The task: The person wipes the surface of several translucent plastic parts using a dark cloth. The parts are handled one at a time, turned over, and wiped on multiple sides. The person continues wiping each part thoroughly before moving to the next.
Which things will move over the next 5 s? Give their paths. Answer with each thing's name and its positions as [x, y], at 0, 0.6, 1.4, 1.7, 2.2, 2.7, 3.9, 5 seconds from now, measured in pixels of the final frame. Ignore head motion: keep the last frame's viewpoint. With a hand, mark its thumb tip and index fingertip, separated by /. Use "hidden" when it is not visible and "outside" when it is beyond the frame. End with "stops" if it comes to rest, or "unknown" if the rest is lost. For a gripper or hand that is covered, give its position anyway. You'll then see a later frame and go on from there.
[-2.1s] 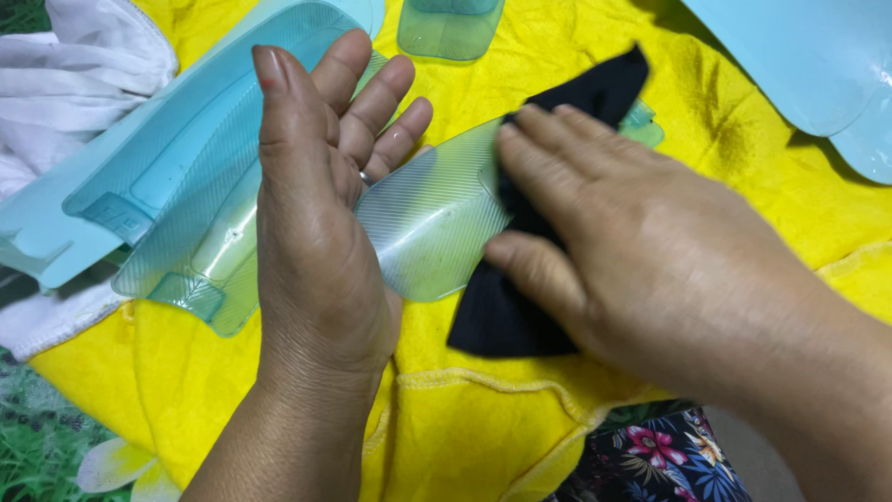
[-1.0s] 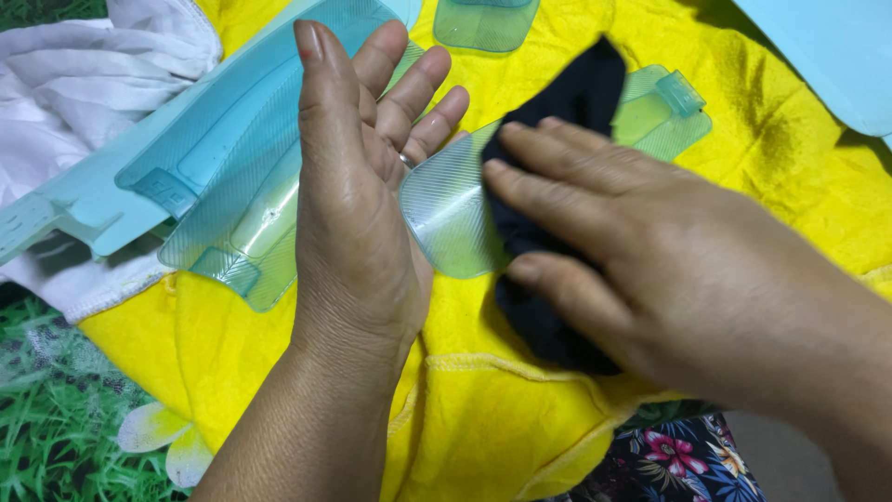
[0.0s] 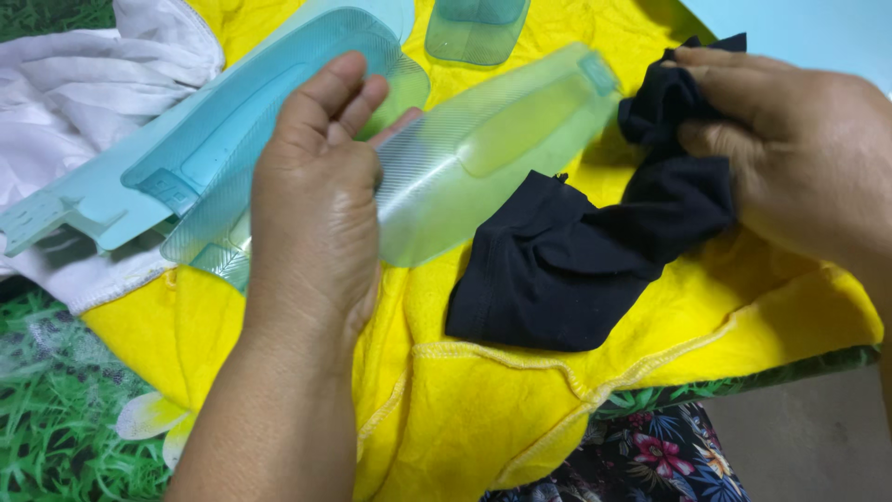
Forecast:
dark cloth: [606, 223] [571, 232] [570, 213] [525, 235] [559, 216] [566, 203] [454, 283] [451, 290]
translucent teal plastic fan blade: [488, 151] [501, 184] [507, 179] [487, 194] [514, 179] [511, 171] [526, 160] [524, 156]
left hand: [377, 165]/[364, 56] [398, 111]/[400, 71] [416, 109]/[400, 72] [418, 106]/[408, 67] [429, 113]/[422, 88] [438, 158]/[419, 93] [354, 92]/[387, 80] [317, 92]/[388, 80]
right hand: [680, 136]/[663, 76] [584, 163]/[573, 101] [575, 198]/[563, 113] [559, 245]/[514, 158] [584, 198]/[557, 123] [592, 198]/[556, 123] [480, 327]/[416, 239] [482, 337]/[416, 248]

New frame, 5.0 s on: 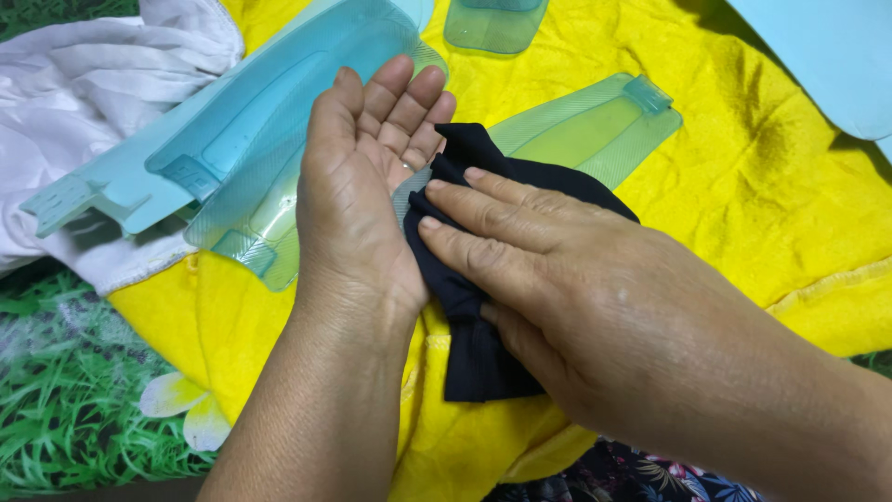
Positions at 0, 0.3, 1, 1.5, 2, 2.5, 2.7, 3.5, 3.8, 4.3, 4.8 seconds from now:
dark cloth: [467, 279] [471, 245] [577, 211] [610, 224] [607, 203] [596, 207] [602, 203] [597, 210] [597, 209] [596, 209] [610, 199]
translucent teal plastic fan blade: [546, 145] [567, 132] [545, 151] [538, 164] [393, 175] [398, 150] [295, 164] [299, 206] [313, 208] stops
translucent teal plastic fan blade: [495, 24] [495, 24] [495, 24] [495, 24] [495, 24] [495, 24] [495, 24] [495, 24] [495, 24] [518, 2] [544, 7]
left hand: [339, 75]/[410, 63] [375, 79]/[421, 57] [456, 142]/[444, 69] [431, 167]/[428, 70] [238, 137]/[246, 33] [467, 180]/[470, 95] [410, 172]/[407, 90] [469, 164]/[448, 113] [464, 90]/[486, 62] [481, 95]/[496, 67] [489, 198]/[509, 105]
right hand: [497, 328]/[433, 236] [483, 265]/[441, 187] [572, 183]/[629, 94] [617, 201]/[611, 147] [651, 176]/[637, 142] [648, 179]/[618, 138] [646, 178]/[617, 141] [642, 181]/[628, 148] [642, 184]/[623, 152] [648, 177]/[633, 147] [659, 174]/[641, 141]

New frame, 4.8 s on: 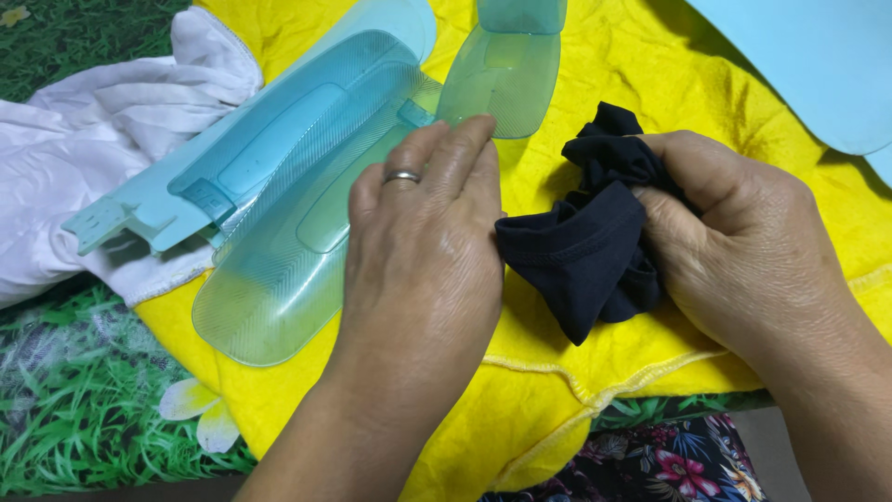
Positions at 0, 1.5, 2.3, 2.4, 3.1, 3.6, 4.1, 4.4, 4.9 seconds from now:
dark cloth: [591, 223] [627, 207] [558, 194] [533, 193] [541, 188] [592, 196] [611, 182] [576, 193] [558, 193]
translucent teal plastic fan blade: [505, 63] [483, 129] [518, 145] [601, 117] [493, 160] [534, 146] [544, 145] [526, 149] [524, 152]
left hand: [471, 227]/[485, 143] [398, 168]/[416, 122] [438, 144]/[490, 139] [430, 159]/[473, 146] [429, 153]/[470, 137] [455, 166]/[470, 135] [462, 173]/[464, 136] [461, 169]/[472, 142] [423, 165]/[429, 113]
right hand: [634, 198]/[616, 168] [681, 168]/[657, 132] [551, 207]/[552, 140] [530, 231]/[512, 162] [531, 207]/[530, 125] [582, 148]/[583, 67] [613, 117]/[618, 59] [575, 165]/[585, 69] [560, 200]/[564, 108]

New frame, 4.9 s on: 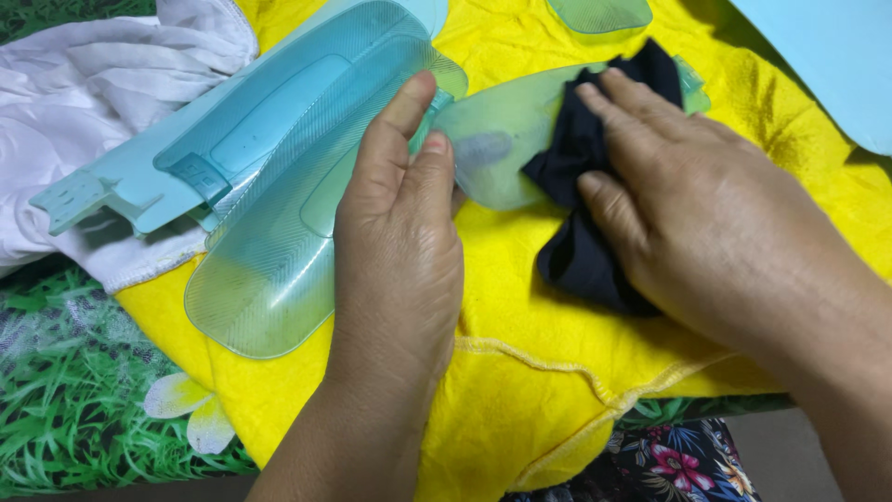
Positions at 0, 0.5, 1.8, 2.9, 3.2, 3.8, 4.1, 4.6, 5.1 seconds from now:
dark cloth: [578, 174] [598, 188] [511, 168] [514, 159] [517, 168] [584, 180] [568, 188] [601, 186] [589, 184]
translucent teal plastic fan blade: [544, 128] [540, 110] [602, 88] [619, 86] [622, 91] [556, 109] [554, 103] [562, 96] [567, 100]
left hand: [438, 137]/[442, 79] [467, 161]/[418, 54] [411, 103]/[465, 171] [371, 122]/[490, 122] [372, 90]/[486, 86] [464, 142]/[472, 113] [467, 138]/[468, 105] [481, 143]/[474, 102] [496, 150]/[488, 115]
right hand: [581, 183]/[589, 81] [608, 162]/[616, 84] [514, 247]/[491, 132] [504, 264]/[486, 141] [507, 244]/[495, 129] [593, 169]/[603, 85] [586, 212]/[592, 106] [617, 167]/[626, 97] [602, 173]/[624, 79]

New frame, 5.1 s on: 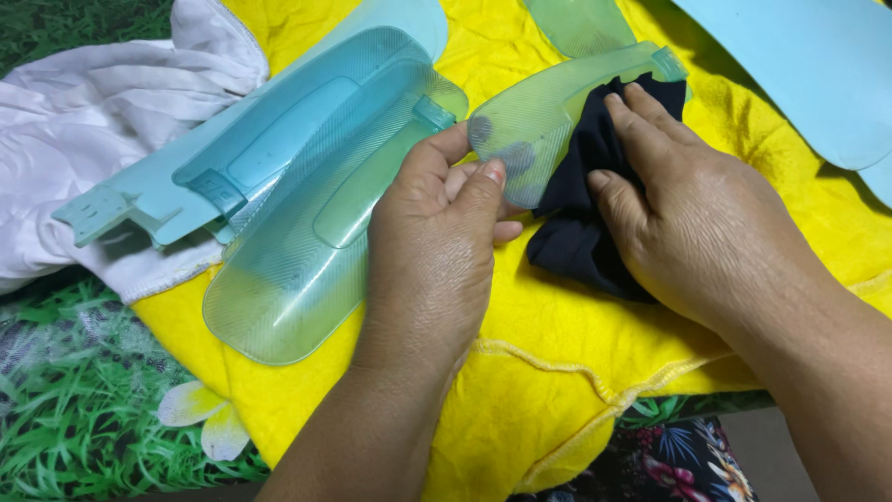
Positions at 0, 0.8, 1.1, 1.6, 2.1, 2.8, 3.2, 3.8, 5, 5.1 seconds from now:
dark cloth: [585, 192] [599, 184] [608, 191] [724, 170] [625, 166] [591, 160] [597, 147] [571, 148] [557, 154] [565, 144]
translucent teal plastic fan blade: [564, 114] [571, 107] [573, 107] [529, 121] [551, 131] [551, 131] [557, 112] [549, 112] [503, 139] [521, 143]
left hand: [499, 160]/[491, 128] [523, 163]/[497, 109] [531, 152]/[517, 89] [429, 171]/[468, 126] [372, 114]/[467, 101] [455, 130]/[512, 113] [414, 88]/[556, 75] [392, 91]/[550, 79] [413, 98]/[553, 87] [430, 103]/[557, 87]
right hand: [598, 182]/[617, 96] [581, 209]/[619, 98] [631, 181]/[625, 116] [789, 121]/[776, 86] [642, 168]/[644, 110] [585, 191]/[569, 144] [582, 154]/[591, 128] [556, 175]/[546, 130] [533, 186]/[522, 107] [546, 163]/[543, 84]

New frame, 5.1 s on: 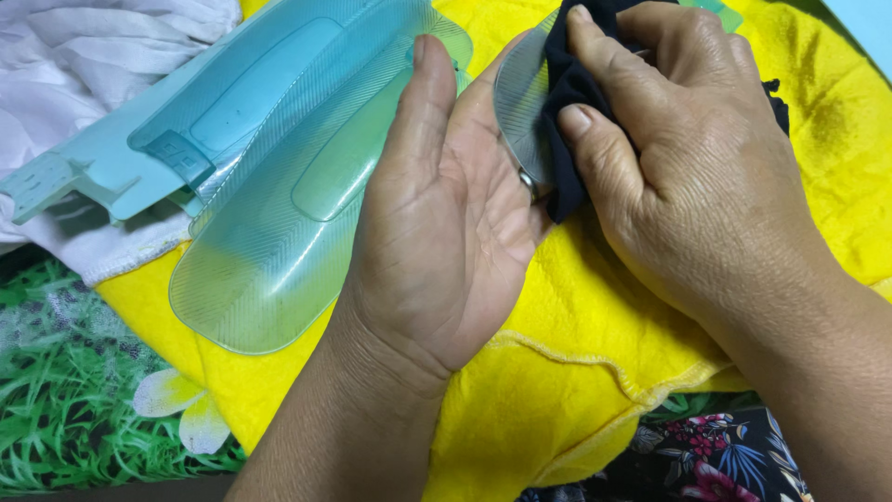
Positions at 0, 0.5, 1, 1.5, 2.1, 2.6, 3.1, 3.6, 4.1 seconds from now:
dark cloth: [585, 98] [588, 109] [590, 110] [583, 110] [585, 113] [587, 114] [638, 111] [619, 117] [658, 129]
translucent teal plastic fan blade: [530, 98] [513, 102] [515, 117] [509, 110] [513, 127] [522, 155] [500, 66] [459, 46] [450, 162]
left hand: [409, 47]/[576, 21] [389, 41]/[576, 30] [401, 35]/[580, 31] [383, 34]/[572, 33] [396, 11]/[575, 28] [489, 74]/[566, 37] [366, 55]/[422, 32] outside outside
right hand: [561, 123]/[558, 16] [570, 138]/[554, 68] [572, 135]/[566, 75] [573, 138]/[557, 68] [568, 150]/[553, 73] [572, 144]/[557, 68] [675, 78]/[650, 42] [666, 70]/[653, 26] [713, 55]/outside

